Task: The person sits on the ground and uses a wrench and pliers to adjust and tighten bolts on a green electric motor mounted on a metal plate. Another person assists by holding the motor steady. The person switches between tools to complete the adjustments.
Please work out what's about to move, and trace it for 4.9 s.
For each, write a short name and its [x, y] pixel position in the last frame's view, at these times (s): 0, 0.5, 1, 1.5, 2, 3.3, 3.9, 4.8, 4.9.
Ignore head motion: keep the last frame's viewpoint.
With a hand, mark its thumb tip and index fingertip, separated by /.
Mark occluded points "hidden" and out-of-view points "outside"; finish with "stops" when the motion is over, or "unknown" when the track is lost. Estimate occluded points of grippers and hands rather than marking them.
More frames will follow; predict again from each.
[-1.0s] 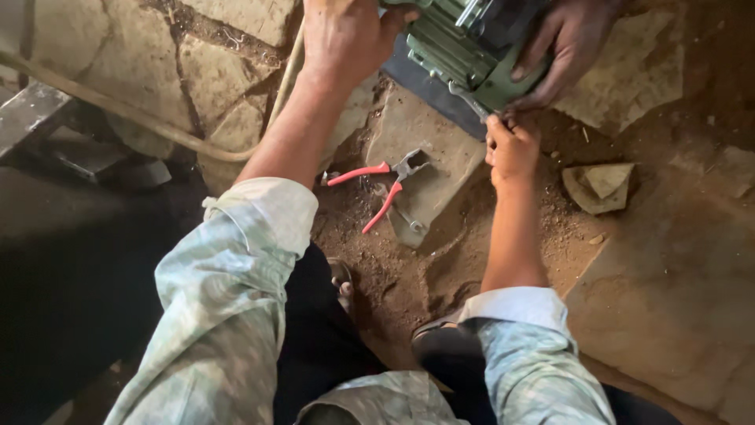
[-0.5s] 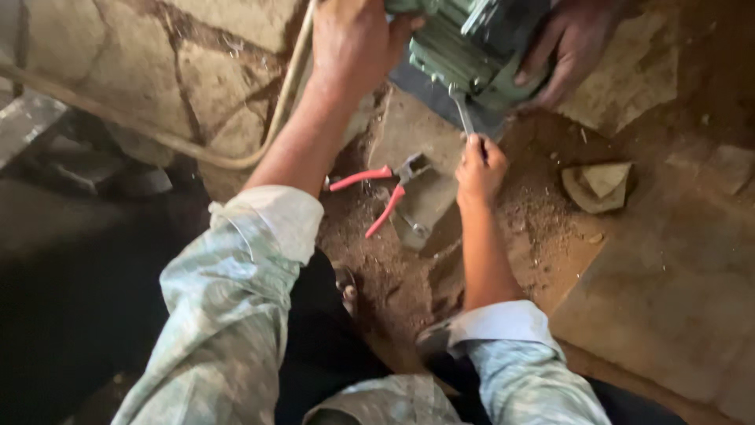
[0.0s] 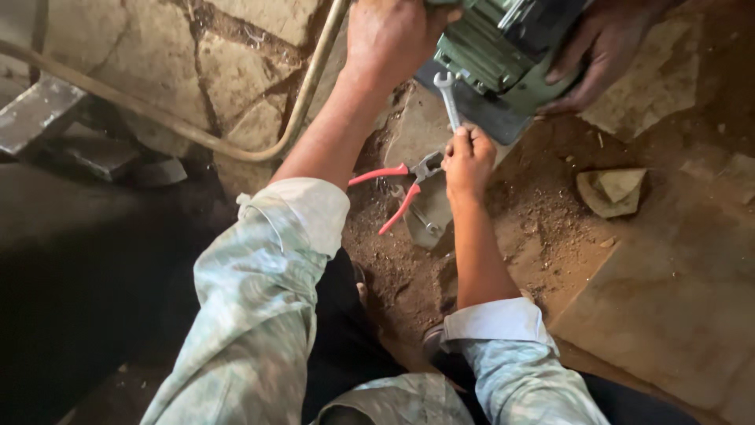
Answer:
small silver open-end wrench: [451, 106] [435, 91] [432, 90] hidden hidden [501, 219] stops
left hand: [457, 11]/outside [458, 12]/outside [451, 23]/outside [451, 28]/outside [445, 32]/[412, 5] outside outside outside outside
right hand: [459, 124]/[451, 127] [441, 104]/[428, 104] [425, 89]/[414, 97] [413, 41]/[401, 35] [404, 13]/[386, 4] [591, 287]/[614, 250] [374, 209]/[379, 218] [440, 198]/[454, 186] [491, 205]/[507, 186]

